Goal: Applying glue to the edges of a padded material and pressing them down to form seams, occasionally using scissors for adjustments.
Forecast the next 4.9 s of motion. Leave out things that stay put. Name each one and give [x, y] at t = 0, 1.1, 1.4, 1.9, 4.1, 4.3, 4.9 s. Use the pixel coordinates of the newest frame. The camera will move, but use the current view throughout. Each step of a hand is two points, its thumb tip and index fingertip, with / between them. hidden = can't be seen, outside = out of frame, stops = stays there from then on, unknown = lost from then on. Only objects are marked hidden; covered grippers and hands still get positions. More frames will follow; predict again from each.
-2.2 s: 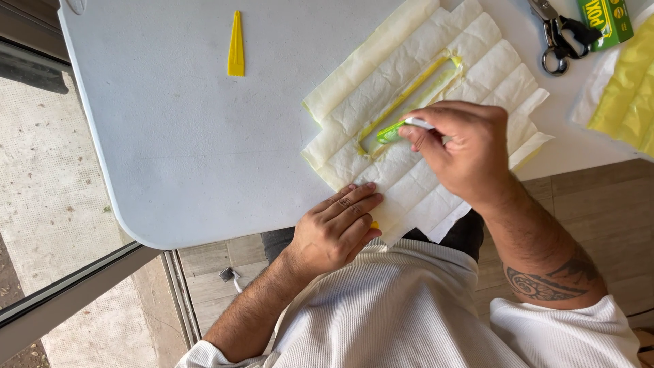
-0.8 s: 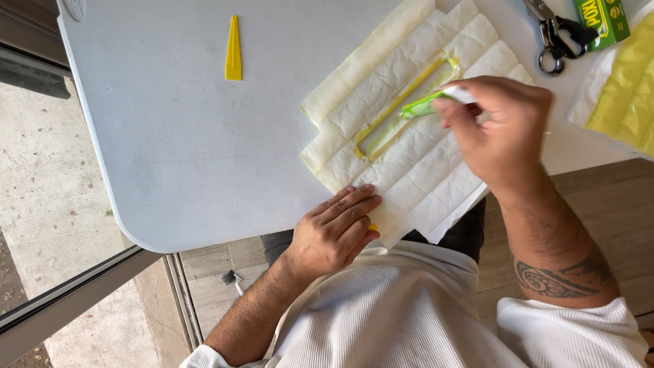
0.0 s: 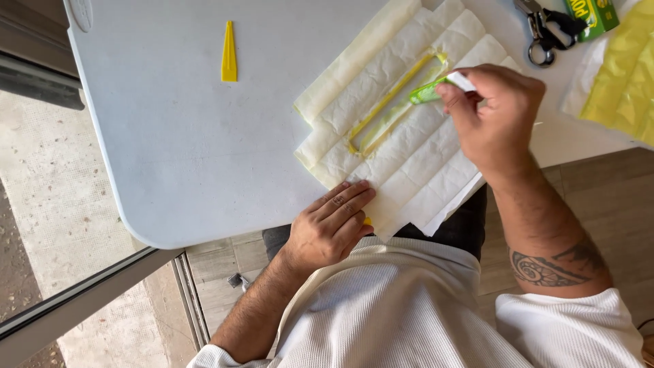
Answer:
white and yellow quilted panel with slot: [411, 114] [411, 114] [411, 114] [411, 114] [358, 117] [364, 119] [357, 109]
green glue tube: [437, 88] [518, 153] [442, 205] [431, 195] [512, 72] stops
small yellow glue cap: [368, 221] [344, 204] [364, 203] [373, 199] [547, 102] stops
black-handled scissors: [538, 17] [538, 17] [538, 17] [538, 17] hidden [538, 100] [490, 161]
left hand: [374, 227]/[360, 217] [344, 207]/[348, 200] [364, 206]/[370, 204] [390, 223]/[377, 178] [365, 213]/[331, 192] [364, 214]/[345, 199] [396, 121]/[418, 123]
right hand: [439, 78]/[448, 96] [536, 161]/[540, 157] [461, 209]/[465, 196] [449, 198]/[446, 185] [563, 20]/[568, 1] [529, 113]/[529, 91] [488, 177]/[475, 158]

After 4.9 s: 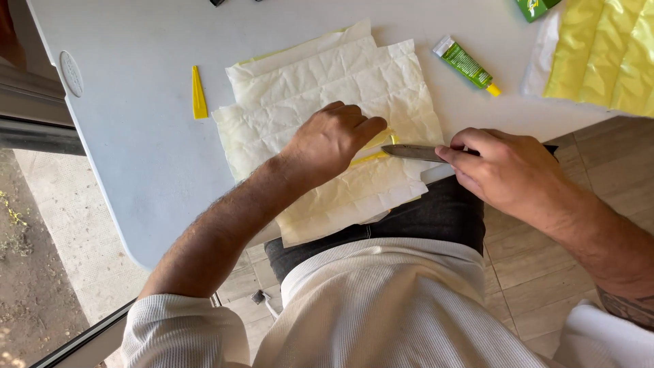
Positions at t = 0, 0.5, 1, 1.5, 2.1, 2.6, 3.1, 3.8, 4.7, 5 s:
white and yellow quilted panel with slot: [327, 121] [331, 107] [329, 108] [327, 107] [321, 101] [314, 105] [334, 132] [319, 114] [321, 108] [342, 126]
black-handled scissors: [441, 154] [435, 156] [433, 154] [479, 23] [466, 3] stops
left hand: [357, 128]/[376, 127] [360, 127]/[379, 123] [372, 127]/[378, 133] [344, 128]/[361, 129] [347, 129]/[354, 128] [364, 140]/[363, 126] [326, 128]/[330, 106] [346, 142]/[349, 129] [347, 133]/[350, 116] [339, 126]/[334, 114]
right hand: [459, 168]/[442, 152] [451, 164]/[435, 151] [447, 162]/[432, 150] [483, 48]/[478, 27] [405, 57]/[411, 54] [371, 139]/[371, 118] [375, 136]/[376, 124] [374, 135]/[378, 121] [377, 166]/[372, 165] [375, 168]/[375, 164]

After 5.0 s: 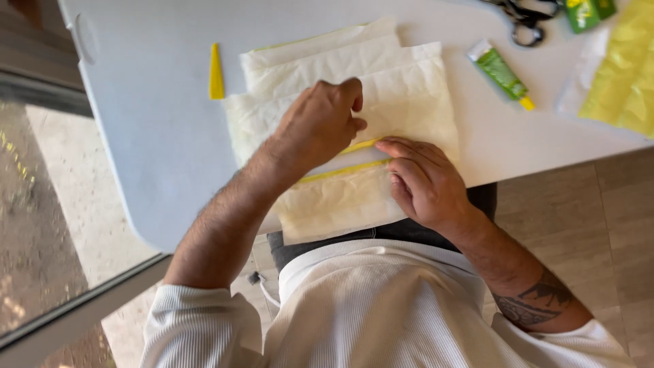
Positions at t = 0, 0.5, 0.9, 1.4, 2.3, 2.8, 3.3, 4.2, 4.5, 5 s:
white and yellow quilted panel with slot: [360, 125] [343, 126] [345, 119] [355, 121] [340, 123] [342, 123] [341, 124] [338, 126] [335, 130] [332, 123]
left hand: [355, 122]/[352, 109] [327, 158]/[328, 137] [337, 152]/[340, 140] [333, 133]/[343, 126] [300, 137]/[302, 119] [294, 166]/[301, 156] [295, 155]/[296, 144] [300, 186]/[308, 167] [289, 183]/[297, 159] [295, 195]/[298, 171]
right hand: [388, 172]/[388, 167] [383, 173]/[388, 169] [382, 173]/[387, 168] [384, 170]/[388, 166] [350, 183]/[352, 169] [349, 184]/[352, 170] [350, 183]/[354, 169] [350, 180]/[353, 166] [407, 165]/[406, 164] [383, 170]/[378, 148]

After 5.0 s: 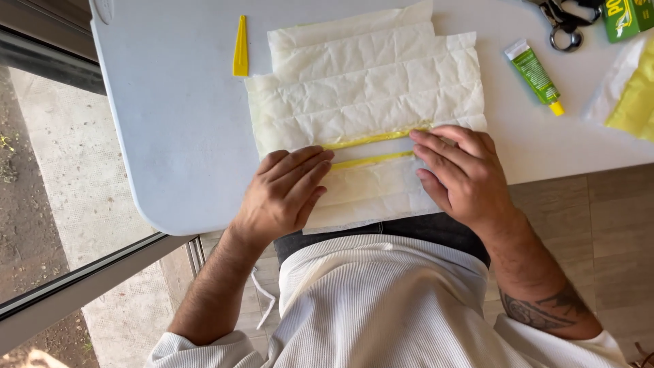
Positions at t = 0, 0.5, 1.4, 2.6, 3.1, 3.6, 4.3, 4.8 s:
white and yellow quilted panel with slot: [368, 114] [380, 110] [380, 110] [380, 110] [380, 110] [380, 110] [384, 114] [384, 107]
left hand: [326, 185]/[331, 161] [273, 155]/[269, 143] [210, 158]/[227, 154] [246, 156]/[244, 162] [252, 156]/[240, 155] [224, 169]/[242, 162] [330, 238]/[294, 155] [370, 239]/[359, 146]
right hand: [419, 167]/[414, 144] [477, 150]/[467, 134] [548, 130]/[544, 141] [524, 125]/[527, 131] [514, 126]/[521, 129] [534, 132]/[523, 126] [459, 201]/[464, 114] [388, 238]/[366, 155]

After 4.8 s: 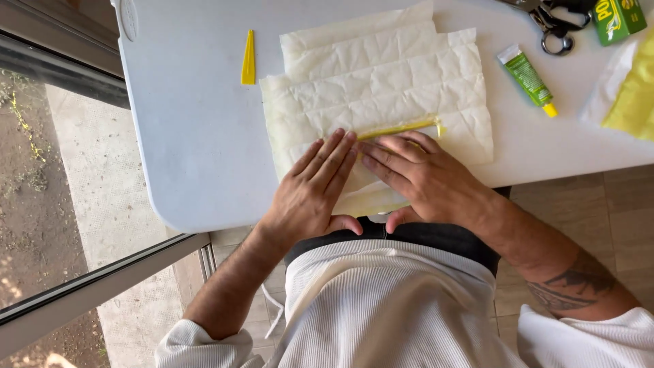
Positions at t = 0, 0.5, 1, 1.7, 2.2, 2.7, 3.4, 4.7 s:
white and yellow quilted panel with slot: [376, 110] [371, 102] [370, 109] [373, 123] [424, 172] [407, 97] [410, 97] [384, 108]
left hand: [364, 234]/[353, 147] [362, 217]/[343, 139] [360, 217]/[343, 139] [322, 216]/[330, 185] [290, 213]/[302, 191] [277, 108]/[273, 130] [317, 160]/[280, 64] [270, 168]/[287, 152]
right hand: [382, 234]/[361, 157] [371, 221]/[355, 144] [451, 188]/[424, 121] [435, 216]/[449, 158] [564, 192]/[586, 160] [572, 100]/[538, 55] [492, 125]/[509, 88] [511, 148]/[518, 145]

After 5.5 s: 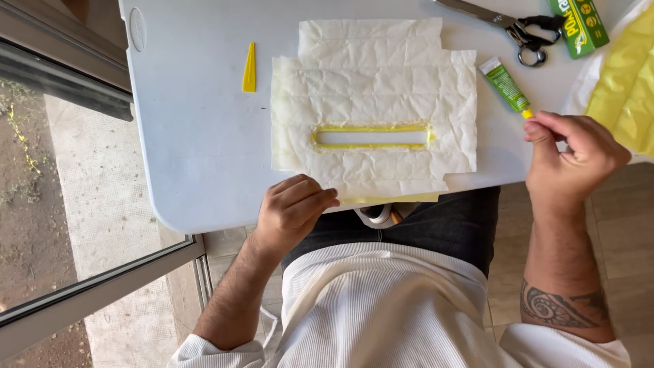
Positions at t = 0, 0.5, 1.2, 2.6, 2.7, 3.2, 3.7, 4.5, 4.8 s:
white and yellow quilted panel with slot: [374, 110] [377, 111] [358, 98] [355, 84] stops
green glue tube: [505, 86] [505, 87] [577, 91] [434, 173] [426, 187] [396, 217] [382, 222] [337, 168] [326, 168]
small yellow glue cap: [527, 113] hidden hidden [384, 183] [376, 197] [349, 220] [336, 220] hidden hidden
left hand: [337, 192]/[331, 194] [364, 200]/[364, 191] [425, 202]/[438, 156] [394, 201]/[385, 186] [382, 202]/[370, 192] [357, 241]/[354, 217] [332, 225]/[342, 221] [308, 187]/[307, 177] [310, 185]/[303, 178]
right hand: [536, 110]/[537, 115] [499, 103]/[524, 72] [557, 100]/[580, 88] [443, 177]/[443, 173] [440, 189]/[435, 180] [409, 223]/[402, 209] [393, 230]/[390, 216] [347, 158]/[349, 159] [334, 158]/[335, 162]

